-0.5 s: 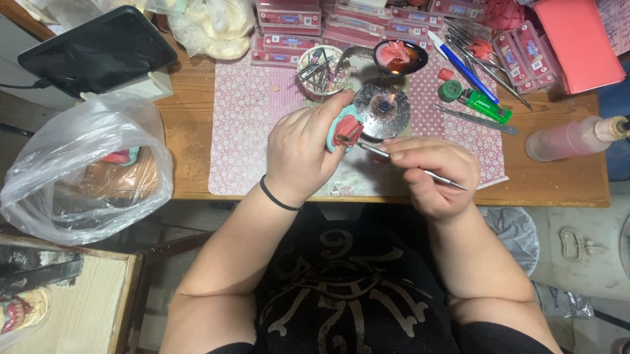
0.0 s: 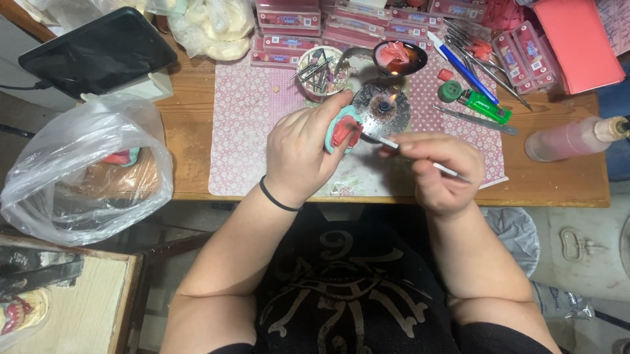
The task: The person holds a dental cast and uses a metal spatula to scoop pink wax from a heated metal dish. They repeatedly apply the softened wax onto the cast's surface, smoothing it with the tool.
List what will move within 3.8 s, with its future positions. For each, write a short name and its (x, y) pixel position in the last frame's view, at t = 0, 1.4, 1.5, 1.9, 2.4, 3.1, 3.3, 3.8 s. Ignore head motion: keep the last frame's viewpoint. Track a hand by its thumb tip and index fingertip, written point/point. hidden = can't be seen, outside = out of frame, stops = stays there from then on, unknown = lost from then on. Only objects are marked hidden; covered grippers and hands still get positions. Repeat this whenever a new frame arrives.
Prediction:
teal dental cast with pink wax: (344, 130) (343, 128) (343, 129) (343, 128) (342, 128) (338, 131) (347, 127) (327, 154)
metal wax spatula: (408, 151) (445, 134) (474, 101) (472, 93) (497, 100) (399, 133) (405, 130) (370, 134)
left hand: (348, 129)/(347, 97) (349, 126)/(346, 95) (350, 124)/(347, 95) (350, 124)/(348, 95) (351, 125)/(347, 95) (349, 134)/(346, 93) (350, 154)/(342, 84) (340, 183)/(321, 128)
right hand: (413, 168)/(397, 153) (458, 145)/(430, 132) (491, 104)/(472, 95) (476, 91)/(467, 86) (499, 98)/(493, 94) (348, 167)/(378, 157) (362, 156)/(387, 155) (341, 143)/(355, 154)

